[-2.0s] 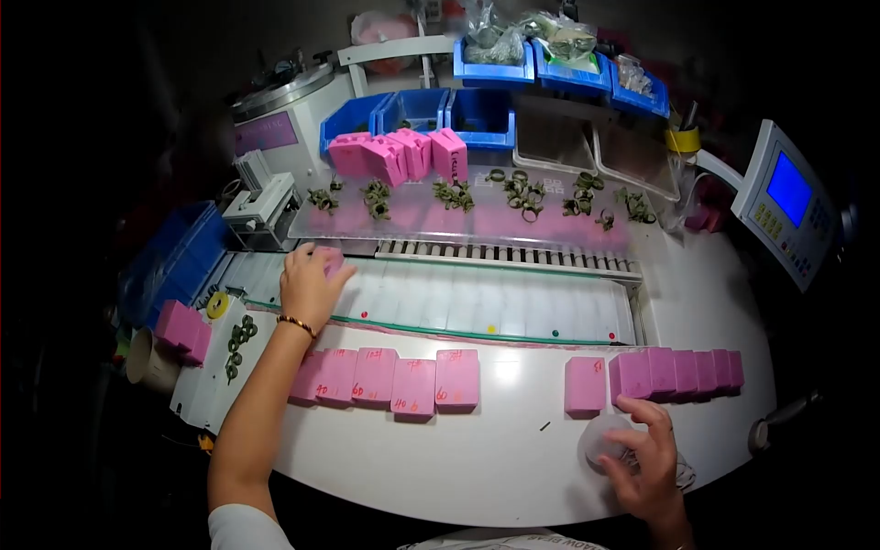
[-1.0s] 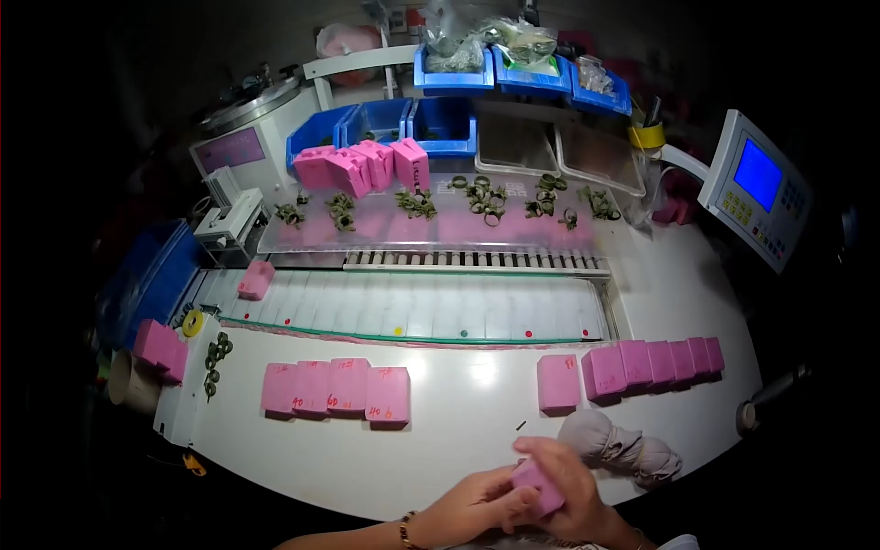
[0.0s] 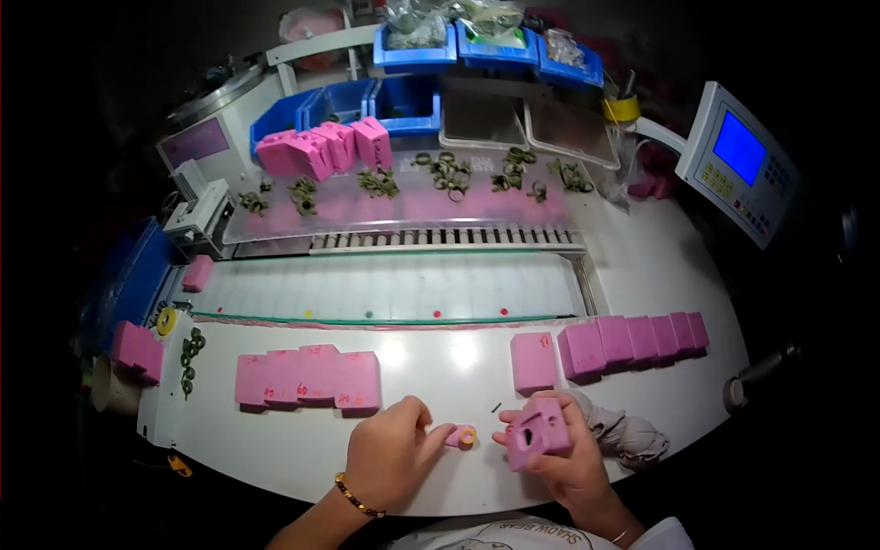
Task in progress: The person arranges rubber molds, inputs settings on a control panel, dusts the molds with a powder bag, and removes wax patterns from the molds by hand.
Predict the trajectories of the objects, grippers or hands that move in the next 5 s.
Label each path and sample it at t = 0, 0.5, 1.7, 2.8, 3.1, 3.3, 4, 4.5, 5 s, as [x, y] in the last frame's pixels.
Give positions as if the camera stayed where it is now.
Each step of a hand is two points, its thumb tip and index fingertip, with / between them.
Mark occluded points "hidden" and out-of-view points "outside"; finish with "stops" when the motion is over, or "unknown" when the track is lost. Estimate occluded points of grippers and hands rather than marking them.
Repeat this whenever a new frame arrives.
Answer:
pink rubber mold: [538, 432] [504, 454] [467, 464] [454, 440] [457, 443] [454, 439] [449, 447] [449, 436] [449, 471]
green wax ring: hidden hidden [482, 422] [455, 414] [460, 413] [460, 413] [461, 414] hidden hidden
left hand: [450, 435]/[422, 420] [491, 483]/[500, 412] [467, 414]/[487, 427] [437, 384]/[462, 406] [441, 385]/[467, 404] [452, 388]/[470, 407] [446, 382]/[471, 407] [438, 369]/[481, 394] [446, 391]/[484, 403]
right hand: [523, 461]/[535, 397] [493, 493]/[501, 424] [476, 447]/[485, 440] [471, 422]/[487, 420] [469, 415]/[475, 401] [469, 411]/[474, 399] [470, 415]/[480, 411] [525, 396]/[531, 380] [496, 375]/[461, 376]

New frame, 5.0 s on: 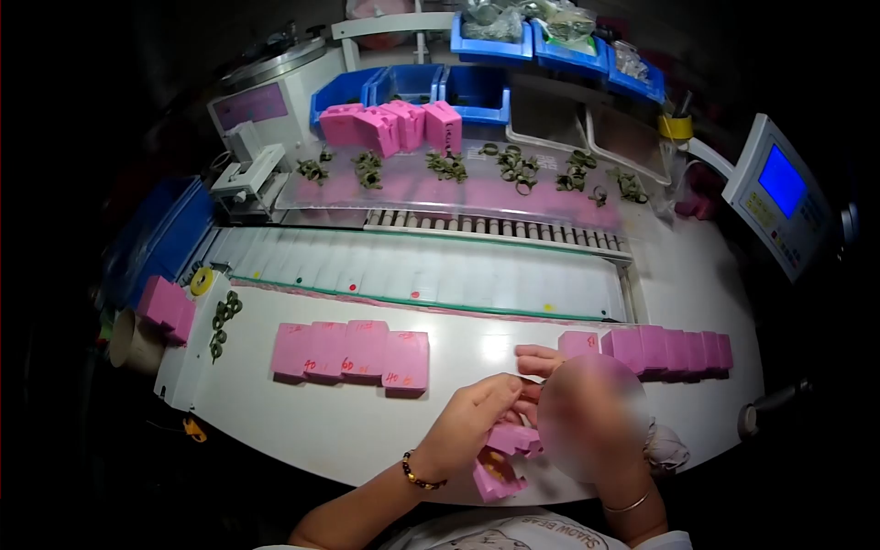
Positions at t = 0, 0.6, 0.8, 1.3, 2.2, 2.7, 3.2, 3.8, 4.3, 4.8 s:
pink rubber mold: [505, 456] [486, 438] [486, 432] [501, 438] [518, 339] [510, 402] [499, 426] [491, 431] [425, 374] [434, 424]
green wax ring: hidden [519, 365] [519, 366] [538, 387] hidden hidden hidden hidden hidden hidden
cloth powder bag: [663, 447] [663, 447] [663, 447] [663, 447] [663, 447] [663, 447] [635, 429] [654, 419] [618, 422] [658, 417]
left hand: [508, 377]/[537, 393] [501, 377]/[508, 388] [506, 383]/[505, 391] [542, 407]/[529, 402] [508, 281]/[534, 295] [479, 341]/[529, 368] [484, 359]/[527, 390] [469, 359]/[517, 388] [373, 342]/[419, 322] [424, 393]/[435, 375]
right hand: [559, 364]/[521, 364] [543, 366]/[519, 340] [538, 382]/[517, 351] [540, 387]/[532, 360] [523, 428]/[554, 364] [528, 453]/[512, 433] [618, 447]/[612, 406] [604, 442]/[594, 408] [597, 433]/[577, 401] [520, 440]/[513, 418]

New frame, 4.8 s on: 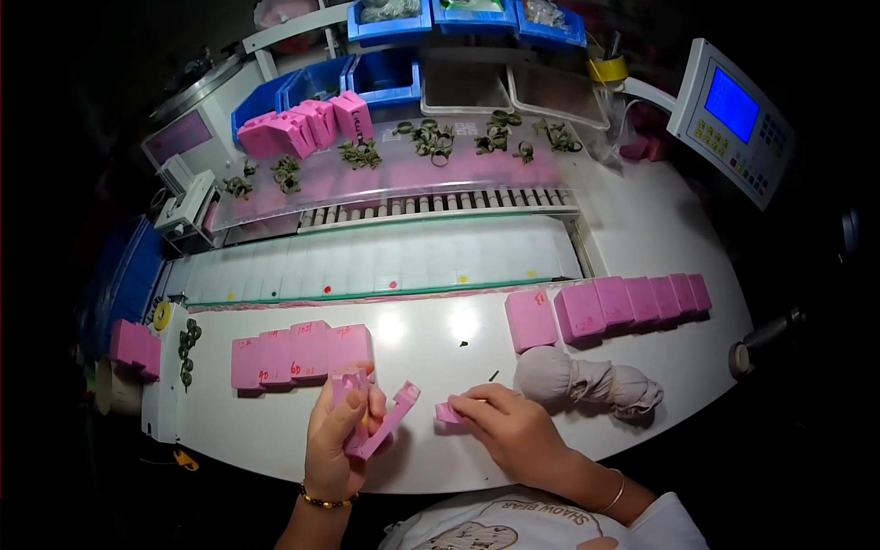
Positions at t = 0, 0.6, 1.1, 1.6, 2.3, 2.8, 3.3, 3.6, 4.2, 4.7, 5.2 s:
pink rubber mold: [371, 417] [439, 409] [445, 391] [460, 392] [461, 397] [465, 405] [464, 417] [452, 400] [433, 418] [478, 435] [439, 413]
pink and yellow mold insert: [450, 412] [607, 363] [553, 369] [555, 376] [496, 401] [497, 403] [487, 408] hidden hidden hidden hidden
left hand: [350, 387]/[368, 366] [461, 449]/[416, 371] [460, 444]/[436, 376] [471, 434]/[444, 370] [480, 433]/[467, 373] [482, 435]/[472, 380] [486, 435]/[471, 382] [456, 420]/[432, 363] [412, 380]/[471, 390] [466, 427]/[477, 407] [430, 407]/[453, 375]
right hand: [474, 421]/[460, 399] [593, 374]/[590, 351] [555, 378]/[559, 367] [566, 367]/[564, 370] [498, 415]/[493, 385] [490, 419]/[498, 393] [492, 392]/[494, 397] [496, 388]/[496, 372] [484, 405]/[493, 370] [497, 418]/[504, 411] [475, 425]/[473, 373]

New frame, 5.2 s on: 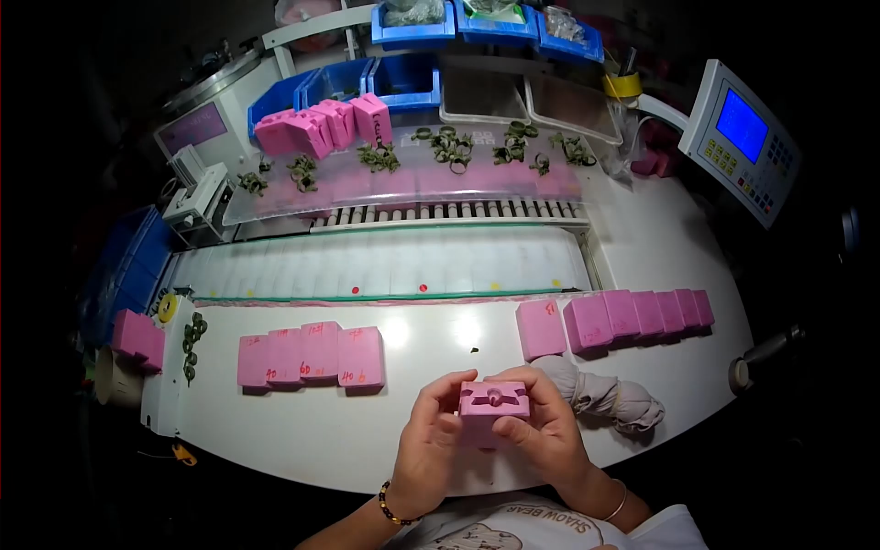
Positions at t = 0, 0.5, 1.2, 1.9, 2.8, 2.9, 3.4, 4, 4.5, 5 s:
pink rubber mold: [492, 411] [480, 428] [473, 480] [298, 248] [236, 255] stops
pink rubber mold: [362, 357] [362, 357] [362, 357] [362, 357] [508, 411] [518, 414] [533, 427] [550, 388] [483, 454] [450, 412]
pink and yellow mold insert: hidden hidden hidden hidden hidden hidden [502, 446] [360, 397] stops
left hand: [447, 410]/[468, 380] [479, 457]/[473, 419] [467, 505]/[495, 430] [328, 256]/[299, 242] [487, 445]/[478, 401] [473, 450]/[475, 432] [500, 455]/[518, 455] [340, 396]/[323, 413] [492, 480]/[490, 386] [399, 376]/[435, 337]
right hand: [490, 429]/[489, 378] [491, 452]/[495, 406] [527, 476]/[498, 437] [484, 445]/[475, 423] [495, 431]/[488, 382] [493, 437]/[500, 368] [524, 452]/[503, 380] [576, 383]/[545, 344] [481, 483]/[476, 415] [463, 484]/[473, 460]

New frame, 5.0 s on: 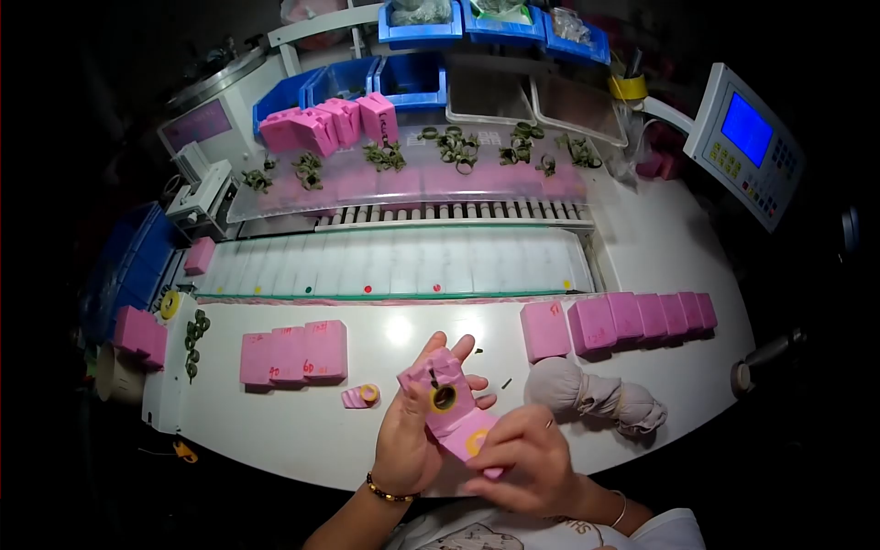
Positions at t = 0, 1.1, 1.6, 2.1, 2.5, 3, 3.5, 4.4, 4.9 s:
pink rubber mold: [455, 412] [466, 454] [468, 459] [467, 454] [461, 430] [492, 468] [487, 464] [430, 198] [517, 390]
green wax ring: [443, 397] [470, 423] [474, 422] [478, 421] [530, 414] [529, 384] [514, 402] hidden hidden
left hand: [405, 375]/[440, 337] [452, 390]/[480, 397] [462, 390]/[487, 387] [466, 381]/[491, 401] [442, 357]/[482, 364] [495, 403]/[511, 394] [493, 405]/[502, 410] [458, 146]/[465, 174] [510, 327]/[538, 336]
right hand: [467, 485]/[477, 461] [479, 428]/[487, 408] [481, 416]/[482, 402] [490, 418]/[498, 411] [520, 411]/[544, 402] [525, 374]/[482, 370] [508, 402]/[486, 376] [532, 401]/[527, 352] [497, 449]/[495, 407]

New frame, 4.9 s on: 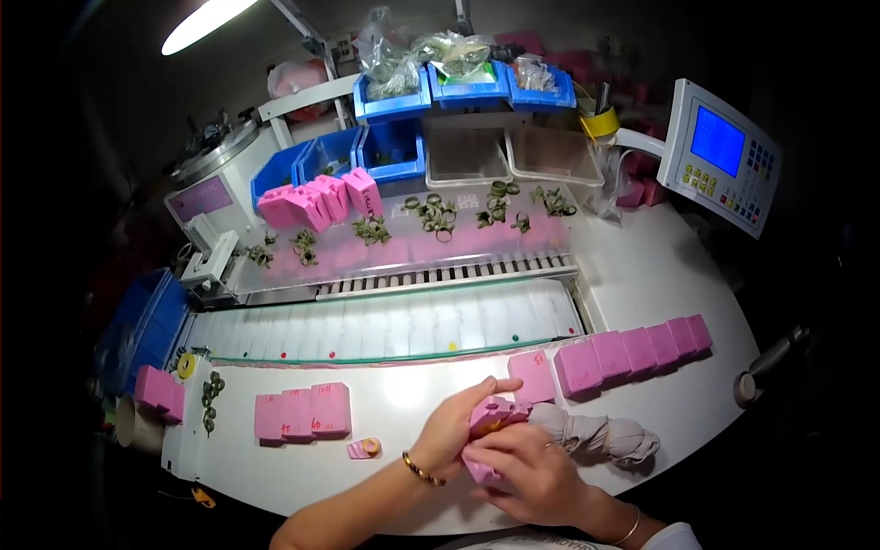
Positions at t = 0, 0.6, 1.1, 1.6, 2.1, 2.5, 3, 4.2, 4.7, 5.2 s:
pink rubber mold: [492, 437] [448, 441] [449, 463] [423, 456] [320, 419] [275, 448] [363, 450] [441, 451] [458, 459] [465, 464]
pink and yellow mold insert: [363, 448] [363, 448] [363, 448] [363, 448] [363, 448] [354, 451] [523, 423] [518, 428] [473, 469] [479, 460]
cloth powder bag: [595, 436] [595, 436] [554, 421] [505, 447] [531, 446] [543, 439] stops
left hand: [488, 381]/[518, 386] [413, 387]/[471, 399] [426, 411]/[474, 423] [387, 405]/[444, 433] [269, 395]/[310, 377] [246, 435]/[254, 410] [377, 479]/[358, 433] [457, 483]/[429, 427] [474, 486]/[450, 431] [481, 494]/[458, 437]
right hand: [479, 489]/[470, 453] [481, 513]/[457, 502] [577, 435]/[541, 409] [533, 463]/[495, 446] [539, 454]/[503, 430] [384, 462]/[365, 447] [516, 437]/[500, 418] [531, 436]/[528, 427] [482, 470]/[467, 450] [474, 466]/[471, 420]

